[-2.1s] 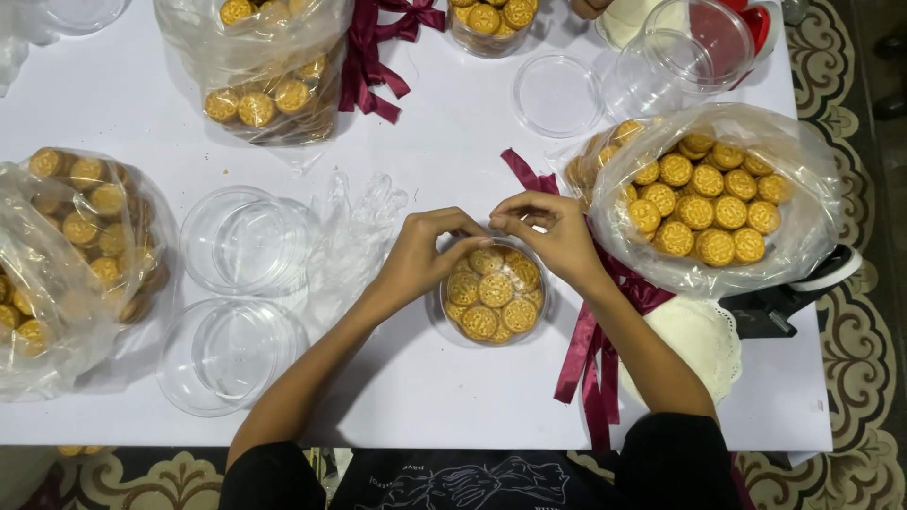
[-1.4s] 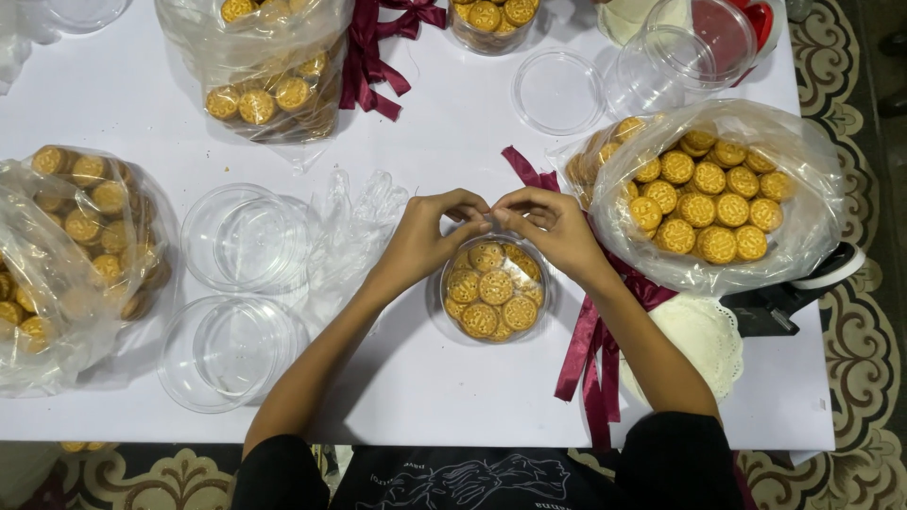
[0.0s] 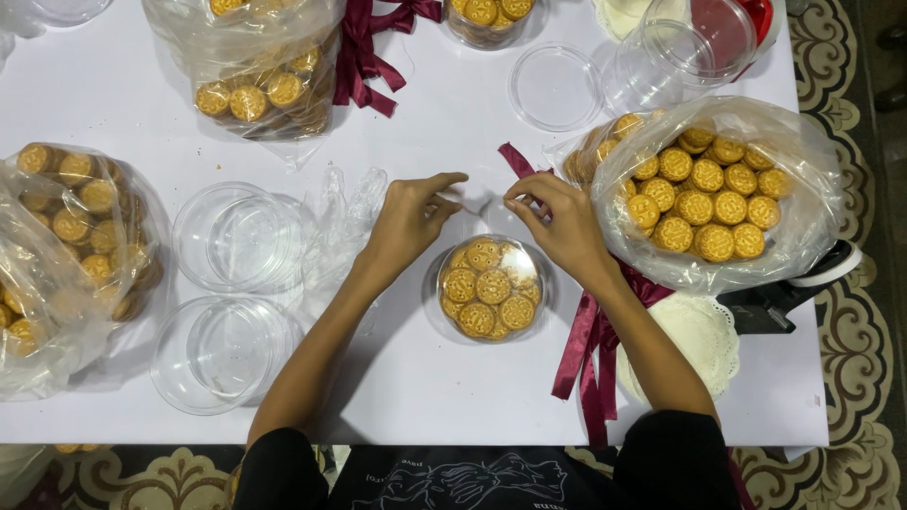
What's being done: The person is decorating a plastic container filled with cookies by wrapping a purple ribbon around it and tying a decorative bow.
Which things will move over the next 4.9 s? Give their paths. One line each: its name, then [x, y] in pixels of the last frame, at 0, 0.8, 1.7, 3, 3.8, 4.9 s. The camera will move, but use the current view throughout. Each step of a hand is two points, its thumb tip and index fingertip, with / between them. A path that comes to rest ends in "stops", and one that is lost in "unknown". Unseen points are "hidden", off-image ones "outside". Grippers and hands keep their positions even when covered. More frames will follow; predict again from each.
round clear plastic container of cookies: [489, 288] [489, 288] [489, 288] [490, 289] [495, 286] [507, 297]
strip of clear tape: [480, 207] [492, 211] [490, 231] hidden hidden hidden
left hand: [456, 206]/[469, 179] [477, 211]/[473, 188] [478, 237]/[492, 234] [480, 264]/[463, 244] [493, 230]/[477, 205] [490, 322]/[512, 231]
right hand: [508, 204]/[506, 202] [508, 211]/[505, 209] [505, 231]/[498, 229] [498, 251]/[503, 236] [493, 318]/[502, 224] [589, 321]/[566, 264]

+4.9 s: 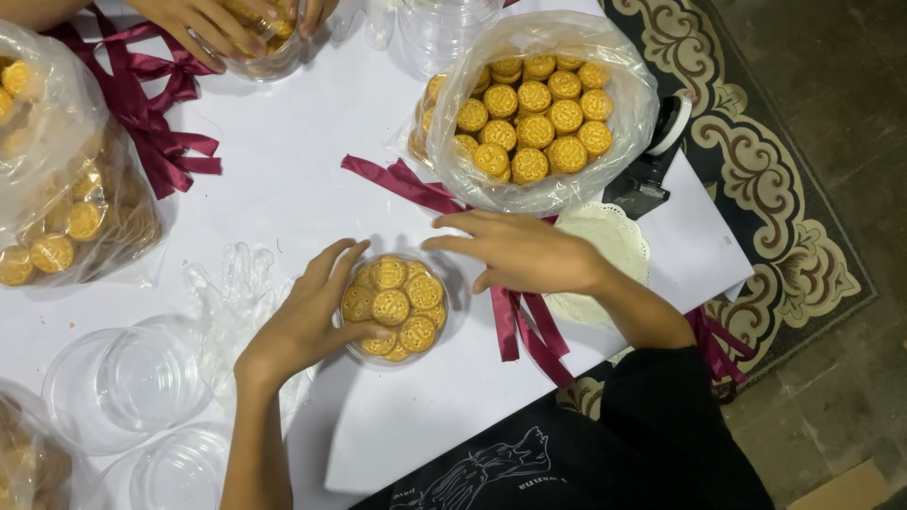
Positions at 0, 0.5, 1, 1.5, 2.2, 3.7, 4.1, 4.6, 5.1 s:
strip of clear tape: hidden hidden [654, 172] [654, 170] [640, 208] [428, 253] [355, 254] stops
left hand: [388, 339]/[370, 243] [410, 373]/[426, 262] [408, 376]/[427, 265] [407, 375]/[426, 265] [406, 377]/[426, 264] [356, 327]/[344, 276] [360, 329]/[351, 274] [342, 266]/[334, 230] [347, 248]/[346, 251]
right hand: [479, 289]/[433, 249] [664, 168]/[675, 168] [662, 163]/[682, 165] [658, 159]/[680, 157] [641, 210]/[689, 214] [440, 246]/[420, 224] [362, 247]/[340, 228] [360, 227]/[325, 211] [359, 251]/[335, 226]

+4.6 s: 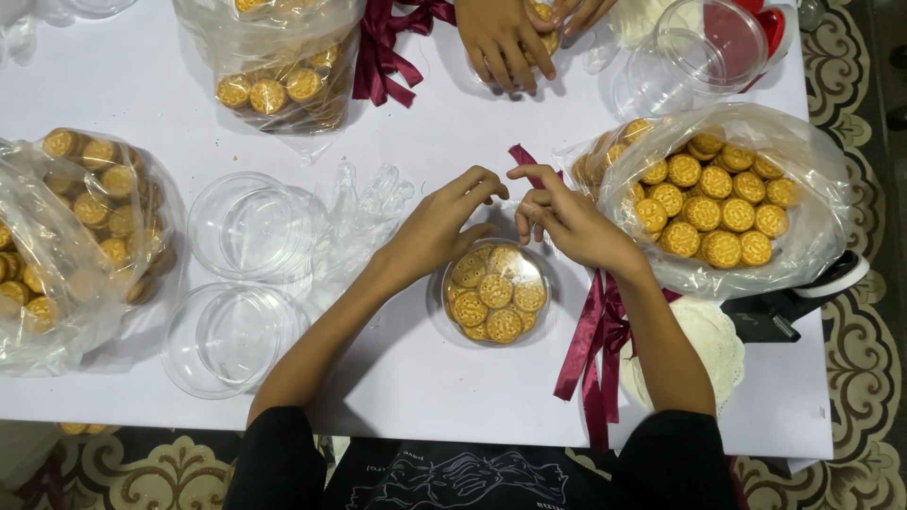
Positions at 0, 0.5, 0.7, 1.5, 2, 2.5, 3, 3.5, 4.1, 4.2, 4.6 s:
strip of clear tape: [510, 217] [502, 222] [499, 214] [505, 225] [506, 224] [508, 220] [508, 220] [510, 221] [514, 220] [521, 220] [526, 238]
left hand: [491, 230]/[508, 197] [498, 218]/[496, 220] [489, 218]/[491, 215] [461, 288]/[451, 263] [460, 280]/[441, 268] [462, 277]/[444, 266] [454, 285]/[439, 266] [452, 286]/[438, 268] [485, 251]/[487, 215] [497, 277]/[490, 217] [496, 281]/[477, 234]
right hand: [526, 206]/[506, 178] [511, 225]/[500, 195] [506, 241]/[504, 194] [511, 233]/[510, 230] [513, 232]/[512, 229] [520, 230]/[514, 226] [520, 230]/[514, 226] [516, 231]/[512, 228] [523, 229]/[521, 227] [532, 231]/[530, 228] [540, 250]/[541, 249]

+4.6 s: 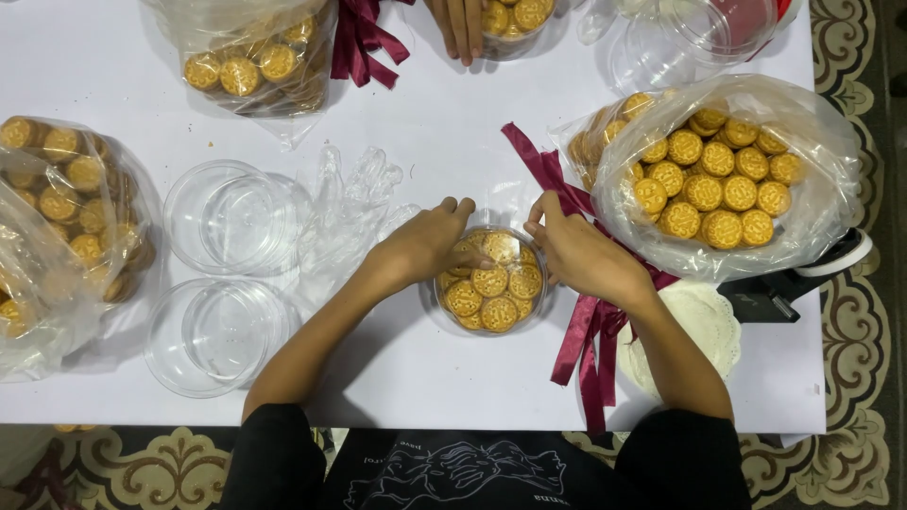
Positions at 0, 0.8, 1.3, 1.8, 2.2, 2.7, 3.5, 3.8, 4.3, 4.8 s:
strip of clear tape: [522, 222] [483, 216] [482, 225] [483, 226] [484, 230] hidden hidden hidden hidden hidden
left hand: [490, 269]/[470, 219] [470, 222]/[474, 212] [460, 233]/[468, 230] [461, 236]/[470, 233] [460, 237]/[468, 236] [472, 270]/[460, 239] [473, 276]/[468, 238] [473, 287]/[466, 225] [475, 281]/[464, 211] [469, 279]/[459, 229]
right hand: [536, 235]/[536, 234] [496, 220]/[496, 212] [503, 229]/[493, 221] [506, 234]/[494, 226] [512, 230]/[498, 227] [501, 271]/[501, 236] [504, 270]/[516, 243] [501, 323]/[506, 225] [505, 278]/[511, 194] [511, 283]/[509, 197]

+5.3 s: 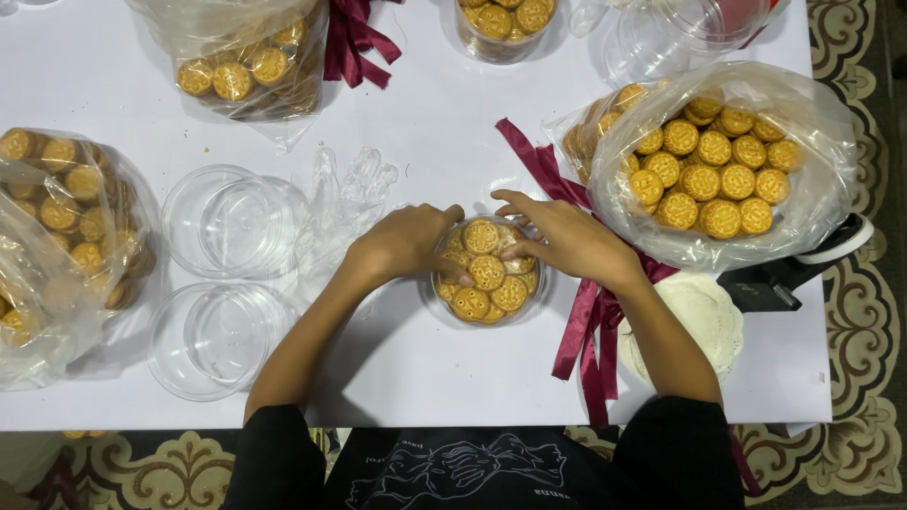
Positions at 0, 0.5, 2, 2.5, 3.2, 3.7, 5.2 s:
strip of clear tape: hidden hidden [801, 252] [785, 283] [778, 293] [762, 295] [499, 196]
left hand: [469, 291]/[456, 230] [504, 296]/[515, 219] [507, 284]/[524, 218] [509, 283]/[524, 218] [517, 290]/[529, 220] [520, 296]/[533, 221] [485, 198]/[495, 196]
right hand: [502, 260]/[495, 198] [565, 178]/[554, 140] [805, 256]/[849, 262] [787, 291]/[831, 311] [776, 293]/[821, 328] [758, 295]/[802, 319] [512, 184]/[488, 149]

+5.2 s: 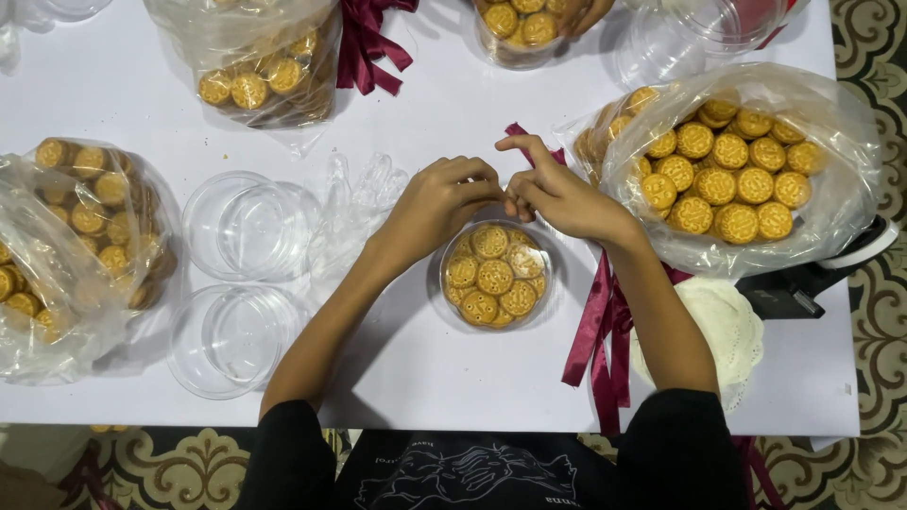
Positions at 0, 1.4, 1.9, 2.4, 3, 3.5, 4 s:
strip of clear tape: [506, 197] [490, 218] hidden hidden hidden hidden hidden
left hand: [493, 200]/[503, 197] [469, 224]/[478, 220] [485, 236]/[486, 211] [496, 256]/[484, 234] [493, 254]/[484, 226] [481, 284]/[465, 239] [477, 295]/[455, 245]
right hand: [519, 185]/[496, 151] [508, 220]/[505, 222] [511, 238]/[509, 223] [528, 245]/[534, 251] [518, 305]/[514, 217] [505, 248]/[498, 200] [483, 239]/[481, 199]

